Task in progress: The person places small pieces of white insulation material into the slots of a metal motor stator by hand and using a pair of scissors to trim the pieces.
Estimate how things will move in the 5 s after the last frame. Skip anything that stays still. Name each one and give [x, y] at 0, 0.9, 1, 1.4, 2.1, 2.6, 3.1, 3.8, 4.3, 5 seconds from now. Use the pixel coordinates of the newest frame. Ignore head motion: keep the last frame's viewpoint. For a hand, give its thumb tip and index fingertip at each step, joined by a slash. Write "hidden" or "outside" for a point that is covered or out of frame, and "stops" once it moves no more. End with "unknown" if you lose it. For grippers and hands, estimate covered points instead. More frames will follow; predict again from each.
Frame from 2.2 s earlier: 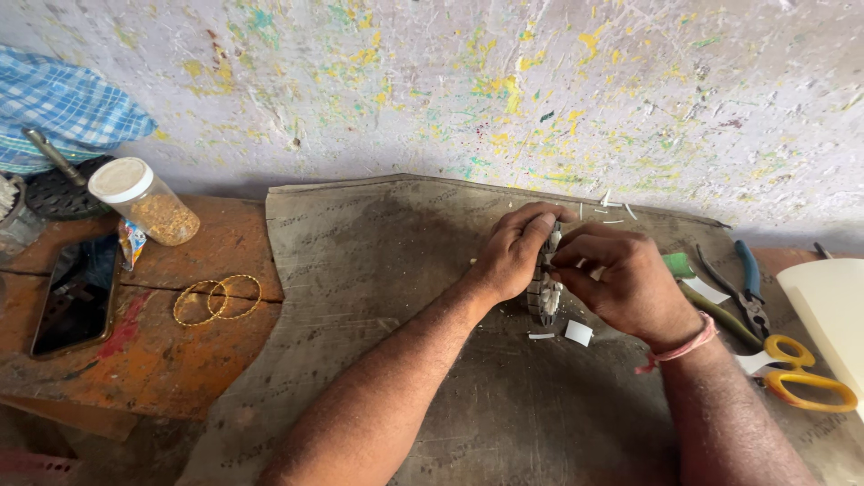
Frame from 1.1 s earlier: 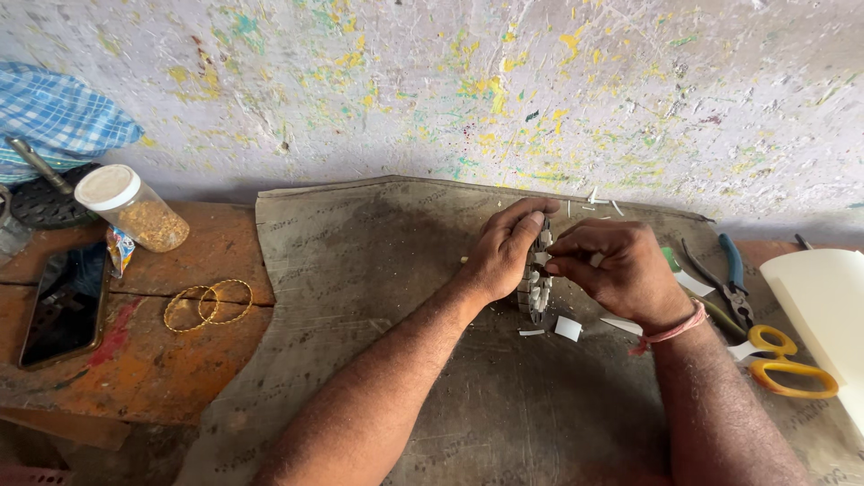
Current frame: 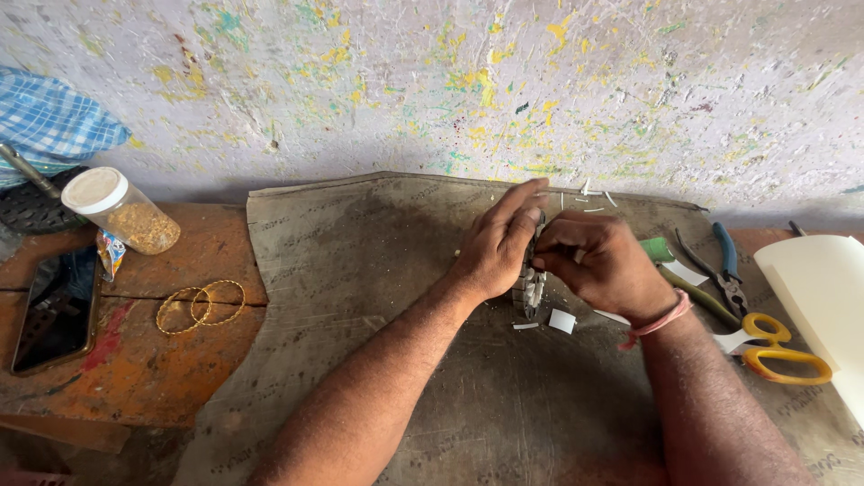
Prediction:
round slotted metal motor stator: [531, 274] [562, 265] [561, 263] [545, 243] [548, 226] [548, 226] [548, 225] [540, 231] stops
left hand: [535, 209]/[542, 182] [532, 260]/[513, 271] [529, 267]/[508, 272] [512, 249]/[503, 248] [543, 251]/[530, 225] [542, 247]/[532, 233] [544, 242]/[534, 217] [526, 233]/[528, 222] [531, 239]/[530, 227] [531, 235]/[533, 227]
right hand: [538, 265]/[537, 254] [573, 309]/[551, 208] [574, 309]/[552, 207] [536, 303]/[541, 185] [527, 278]/[553, 172] [528, 278]/[554, 171] [530, 274]/[558, 167] [527, 279]/[548, 173] [533, 287]/[542, 179] [533, 285]/[542, 177]

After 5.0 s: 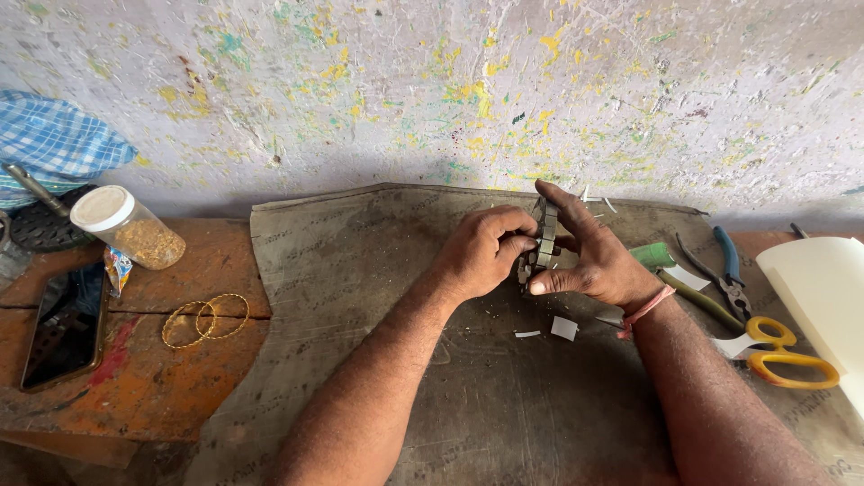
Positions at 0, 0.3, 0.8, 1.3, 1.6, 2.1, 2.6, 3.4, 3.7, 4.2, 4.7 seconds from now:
round slotted metal motor stator: [541, 240] [541, 241] [540, 240] [540, 241] [537, 240] [540, 233] [536, 232] [531, 232] [514, 232] [499, 212] [499, 212]
left hand: [531, 240]/[533, 233] [532, 240]/[530, 236] [533, 243]/[528, 241] [532, 244]/[529, 239] [530, 241]/[525, 237] [531, 233]/[525, 244] [534, 231]/[527, 229] [541, 234]/[522, 236] [509, 213]/[495, 218] [539, 225]/[538, 202] [534, 229]/[536, 215]
right hand: [534, 291]/[540, 184] [531, 293]/[539, 185] [533, 293]/[538, 185] [531, 293]/[536, 187] [536, 296]/[538, 185] [535, 285]/[549, 176] [549, 235]/[557, 224] [542, 244]/[549, 234] [556, 236]/[560, 234] [569, 225]/[566, 223] [555, 238]/[557, 226]

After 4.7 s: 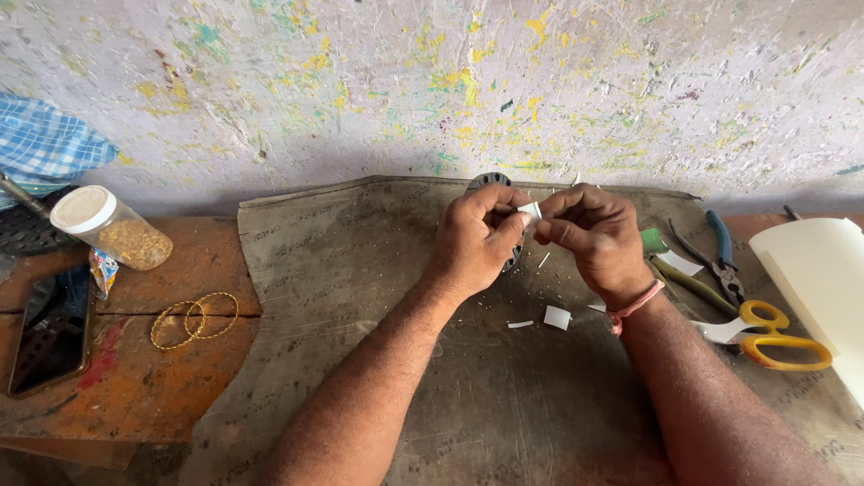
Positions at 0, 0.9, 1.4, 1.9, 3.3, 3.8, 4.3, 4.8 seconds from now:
yellow-handled scissors: [732, 332] [732, 332] [732, 332] [732, 332] [719, 321] [729, 343] [748, 343] [608, 289]
left hand: [524, 218]/[525, 204] [527, 215]/[519, 218] [534, 212]/[517, 225] [532, 217]/[523, 223] [536, 231]/[552, 214] [538, 229]/[547, 221] [540, 230]/[538, 227] [529, 213]/[529, 198]
right hand: [545, 227]/[547, 214] [540, 228]/[550, 220] [532, 236]/[534, 235] [559, 215]/[556, 211] [721, 322]/[741, 284] [744, 387]/[750, 377] [739, 367]/[771, 335] [624, 349]/[615, 275]

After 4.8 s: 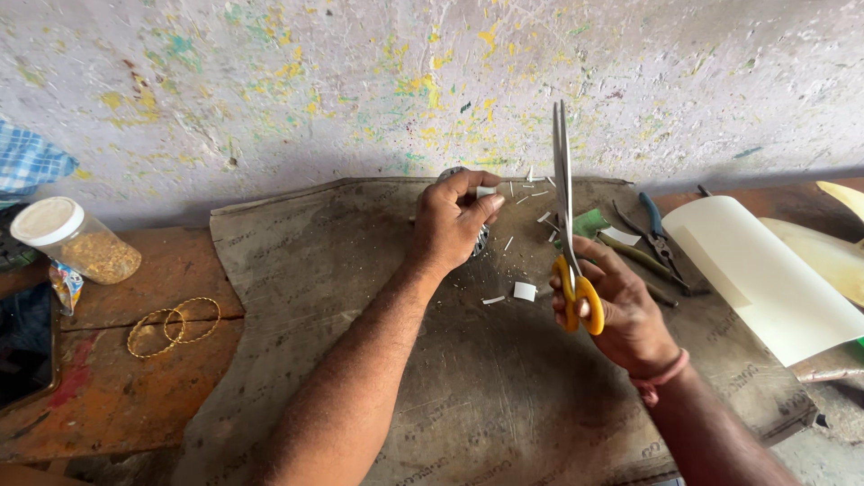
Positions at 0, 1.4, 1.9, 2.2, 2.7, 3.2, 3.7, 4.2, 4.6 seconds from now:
yellow-handled scissors: [568, 250] [541, 257] [541, 258] [542, 258] [543, 259] [542, 259] [543, 260] [542, 261] [559, 254]
small white insulation piece: [486, 192] [504, 160] [505, 160] [506, 160] [507, 161] [506, 162] [506, 161] [506, 161] [516, 167]
left hand: [497, 199]/[497, 186] [507, 164]/[505, 155] [508, 164]/[508, 156] [509, 165]/[509, 156] [510, 166]/[510, 157] [509, 166]/[509, 158] [510, 166]/[508, 157] [511, 166]/[510, 159] [518, 172]/[517, 156]
right hand: [583, 303]/[571, 246] [554, 320]/[543, 263] [556, 319]/[544, 264] [557, 320]/[545, 264] [561, 320]/[544, 266] [563, 321]/[545, 268] [562, 321]/[545, 269] [559, 320]/[544, 270] [571, 312]/[556, 264]

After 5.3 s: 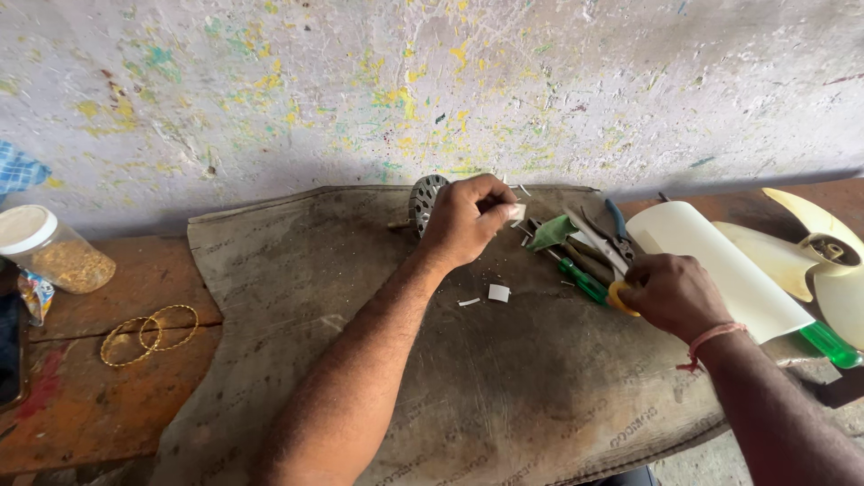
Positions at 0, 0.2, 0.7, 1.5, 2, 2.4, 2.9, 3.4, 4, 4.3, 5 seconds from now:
yellow-handled scissors: [614, 261] [611, 266] [627, 280] [627, 280] [627, 280] [627, 280] [627, 280] [627, 280] [616, 281] [612, 275] [660, 345]
small white insulation piece: [516, 212] [524, 223] [523, 329] [521, 328] [522, 328] [519, 328] [519, 328] [520, 329] [523, 328] [524, 333] [522, 321]
left hand: [510, 209]/[507, 206] [520, 225]/[520, 221] [514, 324]/[516, 303] [512, 321]/[516, 297] [509, 324]/[514, 302] [507, 323]/[517, 299] [508, 322]/[523, 297] [504, 323]/[522, 301] [497, 336]/[509, 325] [512, 339]/[509, 327] [521, 335]/[514, 285]
right hand: [622, 287]/[628, 282] [625, 294]/[626, 289] [535, 323]/[531, 311] [530, 326]/[521, 318] [530, 324]/[521, 316] [532, 327]/[522, 321] [536, 328]/[524, 325] [538, 331]/[518, 324] [602, 244]/[604, 237] [607, 258]/[608, 233] [577, 301]/[566, 297]

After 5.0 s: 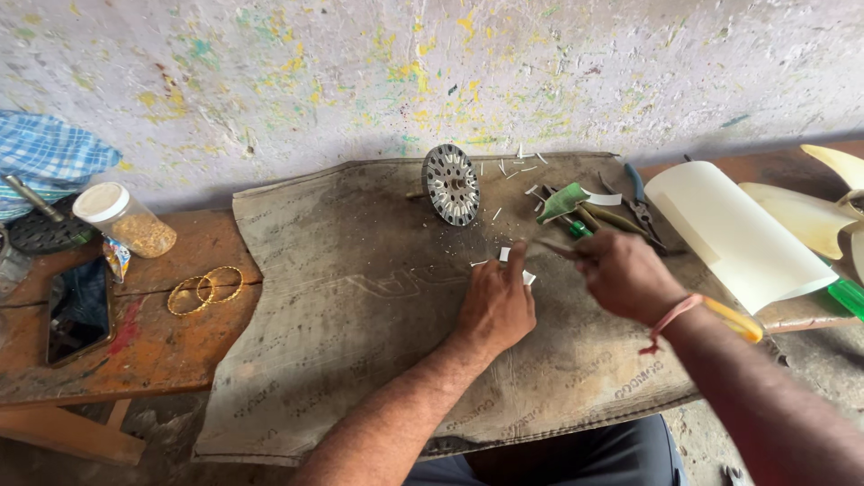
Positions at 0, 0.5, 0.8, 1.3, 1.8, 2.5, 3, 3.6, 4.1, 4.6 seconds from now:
yellow-handled scissors: [661, 294] [660, 304] [659, 305] [658, 307] [659, 312] [641, 344] [650, 303] stops
left hand: [527, 291]/[519, 244] [519, 300]/[517, 253] [524, 294]/[516, 263] [541, 288]/[519, 267] [540, 288]/[519, 268] [532, 292]/[518, 264] [501, 278]/[514, 239] [499, 290]/[521, 243] [501, 292]/[515, 256] [499, 301]/[514, 265]
right hand: [578, 255]/[568, 253] [545, 280]/[558, 278] [542, 285]/[563, 285] [542, 282]/[561, 284] [545, 280]/[559, 283] [567, 264]/[571, 252] [560, 291]/[540, 274] [549, 299]/[528, 280] [552, 307]/[534, 283] [552, 320]/[537, 297]

